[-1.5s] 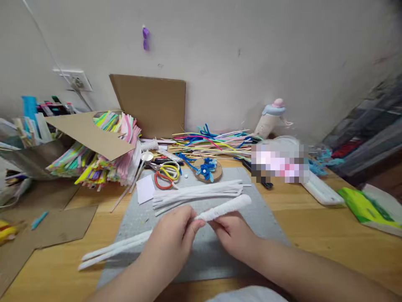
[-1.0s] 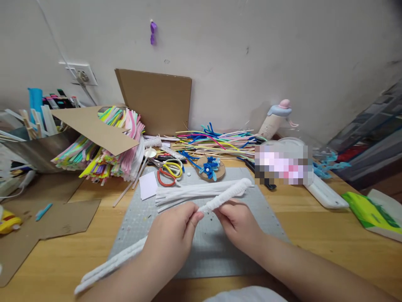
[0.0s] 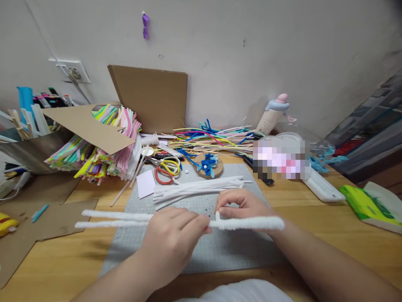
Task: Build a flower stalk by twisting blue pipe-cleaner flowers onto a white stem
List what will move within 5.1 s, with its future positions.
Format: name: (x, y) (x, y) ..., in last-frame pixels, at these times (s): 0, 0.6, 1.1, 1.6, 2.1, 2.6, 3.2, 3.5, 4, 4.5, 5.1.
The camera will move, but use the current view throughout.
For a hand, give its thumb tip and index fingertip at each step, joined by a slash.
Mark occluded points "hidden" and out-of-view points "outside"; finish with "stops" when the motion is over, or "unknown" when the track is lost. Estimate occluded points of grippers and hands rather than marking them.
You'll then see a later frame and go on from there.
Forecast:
white wrapped pipe-cleaner stem: (209, 224) (203, 216) (213, 234) (212, 246) (206, 228) (207, 232) (192, 207) (196, 209) (206, 223) (195, 207) (192, 207)
single white pipe cleaner: hidden hidden hidden hidden hidden hidden (207, 175) (217, 178) (249, 207) (236, 214) (233, 213)
left hand: (204, 229)/(210, 226) (197, 220)/(198, 221) (207, 238)/(215, 234) (211, 248)/(229, 245) (203, 229)/(200, 234) (204, 233)/(204, 241) (189, 208)/(190, 218) (192, 210)/(193, 221) (205, 227)/(205, 238) (191, 211)/(195, 220) (192, 215)/(199, 215)
right hand: (217, 214)/(217, 219) (220, 225)/(211, 224) (219, 232)/(218, 235) (214, 250)/(216, 242) (214, 195)/(213, 192) (213, 189)/(213, 193) (229, 170)/(228, 175) (243, 181)/(242, 186) (222, 202)/(217, 208) (214, 216)/(214, 220) (209, 207)/(211, 211)

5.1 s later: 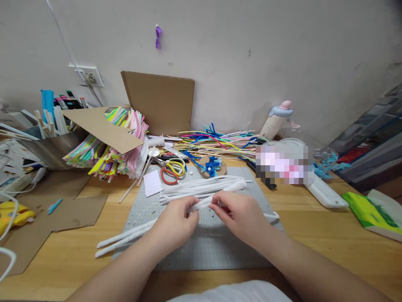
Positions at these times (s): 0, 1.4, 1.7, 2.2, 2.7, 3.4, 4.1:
white wrapped pipe-cleaner stem: (199, 205) (206, 215) (214, 224) (197, 193) (212, 222) (200, 202) (207, 217)
single white pipe cleaner: (237, 211) (242, 200) (232, 203) (233, 206) (237, 204) (232, 207) (238, 200)
left hand: (198, 212)/(204, 213) (207, 217)/(203, 223) (216, 226)/(212, 232) (194, 199)/(196, 198) (209, 225)/(208, 229) (197, 205)/(198, 212) (206, 219)/(207, 222)
right hand: (215, 205)/(216, 209) (226, 207)/(223, 211) (213, 210)/(213, 214) (216, 212)/(210, 213) (221, 213)/(217, 218) (212, 212)/(210, 219) (218, 211)/(216, 214)

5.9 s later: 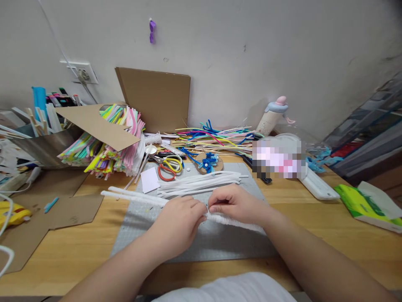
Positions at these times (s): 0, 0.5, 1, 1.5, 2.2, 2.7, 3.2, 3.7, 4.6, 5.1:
white wrapped pipe-cleaner stem: (206, 216) (194, 195) (195, 197) (200, 208) (204, 215) (204, 214) (204, 217) (194, 195) (198, 200) (207, 218)
single white pipe cleaner: (214, 206) (217, 202) (223, 205) (231, 201) (218, 208) (217, 208) (217, 209) (210, 202) (213, 207) (213, 210)
left hand: (204, 217)/(203, 220) (196, 200)/(194, 206) (194, 200)/(195, 203) (197, 209)/(197, 215) (200, 214)/(201, 223) (203, 213)/(204, 219) (202, 214)/(206, 217) (193, 197)/(195, 195) (193, 202)/(196, 203) (203, 216)/(209, 220)
right hand: (211, 210)/(211, 213) (206, 199)/(203, 203) (207, 213)/(205, 215) (212, 210)/(213, 216) (214, 212)/(211, 217) (216, 213)/(209, 217) (214, 215)/(209, 218) (203, 203)/(199, 207) (210, 211)/(208, 212) (213, 208)/(210, 214)

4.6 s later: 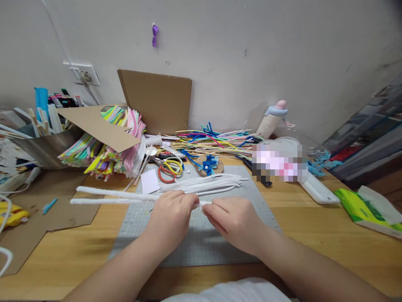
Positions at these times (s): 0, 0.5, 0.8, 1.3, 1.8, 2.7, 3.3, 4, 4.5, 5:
white wrapped pipe-cleaner stem: (199, 203) (207, 221) (199, 202) (194, 193) (214, 217) (206, 195) (211, 202) (204, 196) (212, 211) (200, 191)
single white pipe cleaner: (214, 210) (214, 213) (214, 210) (209, 203) (227, 207) (221, 201) (217, 195) (221, 203) (219, 203) (210, 199)
left hand: (193, 205)/(196, 206) (203, 219)/(209, 223) (197, 205)/(199, 205) (194, 197)/(196, 196) (209, 215)/(210, 221) (206, 197)/(202, 201) (209, 205)/(209, 204) (204, 197)/(202, 196) (210, 212)/(208, 213) (200, 194)/(202, 200)
right hand: (210, 214)/(208, 216) (213, 212)/(211, 217) (204, 206)/(201, 211) (206, 204)/(205, 212) (224, 212)/(222, 217) (219, 199)/(218, 204) (213, 199)/(211, 205) (217, 207)/(211, 207) (217, 204)/(213, 208) (208, 199)/(204, 206)

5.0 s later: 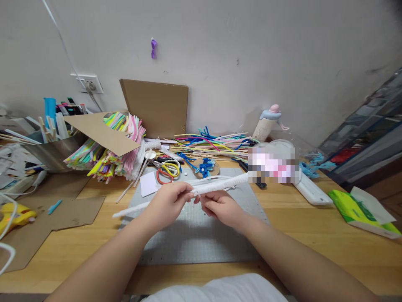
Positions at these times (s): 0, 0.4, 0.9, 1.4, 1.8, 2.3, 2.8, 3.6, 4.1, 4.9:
white wrapped pipe-cleaner stem: (193, 192) (191, 195) (192, 192) (192, 190) (194, 192) (198, 185) (208, 208) (195, 225) (183, 197) (187, 218)
single white pipe cleaner: (203, 200) (201, 203) (201, 201) (207, 189) (208, 192) (209, 192) (209, 197) (203, 202) (201, 199) (202, 197)
left hand: (192, 195)/(195, 200) (197, 196)/(200, 196) (195, 192)/(192, 201) (194, 192)/(188, 201) (197, 195)/(190, 204) (207, 185)/(200, 190) (212, 209)/(202, 217) (194, 226)/(186, 234) (187, 199)/(181, 211) (190, 220)/(183, 230)
right hand: (200, 200)/(197, 206) (198, 204)/(196, 212) (199, 200)/(195, 202) (210, 182)/(207, 181) (212, 179)/(210, 181) (207, 185)/(207, 192) (213, 196)/(213, 199) (207, 195)/(208, 198) (203, 200)/(205, 202) (208, 194)/(210, 194)

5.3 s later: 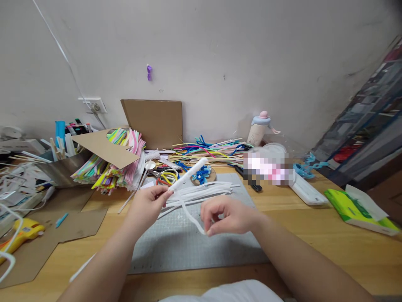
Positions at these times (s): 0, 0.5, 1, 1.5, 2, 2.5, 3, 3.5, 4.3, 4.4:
white wrapped pipe-cleaner stem: (170, 191) (176, 219) (177, 194) (184, 204) (184, 203) (192, 220) (178, 193) (192, 214) (196, 240) (188, 225)
single white pipe cleaner: (196, 223) (205, 192) (193, 205) (198, 215) (193, 218) (196, 204) (190, 212) (209, 246) (202, 236) (197, 232)
left hand: (174, 194)/(173, 200) (181, 217)/(174, 227) (179, 195)/(179, 203) (187, 205)/(189, 211) (184, 199)/(185, 210) (194, 220)/(193, 232) (181, 194)/(179, 204) (194, 215)/(192, 229) (196, 240)/(192, 251) (190, 224)/(184, 235)
right hand: (208, 232)/(210, 229) (219, 179)/(219, 179) (195, 203)/(191, 199) (192, 210)/(192, 216) (191, 215)/(191, 220) (197, 204)/(194, 205) (196, 218)/(198, 219) (193, 216)/(193, 213) (202, 239)/(199, 244) (203, 231)/(202, 238)

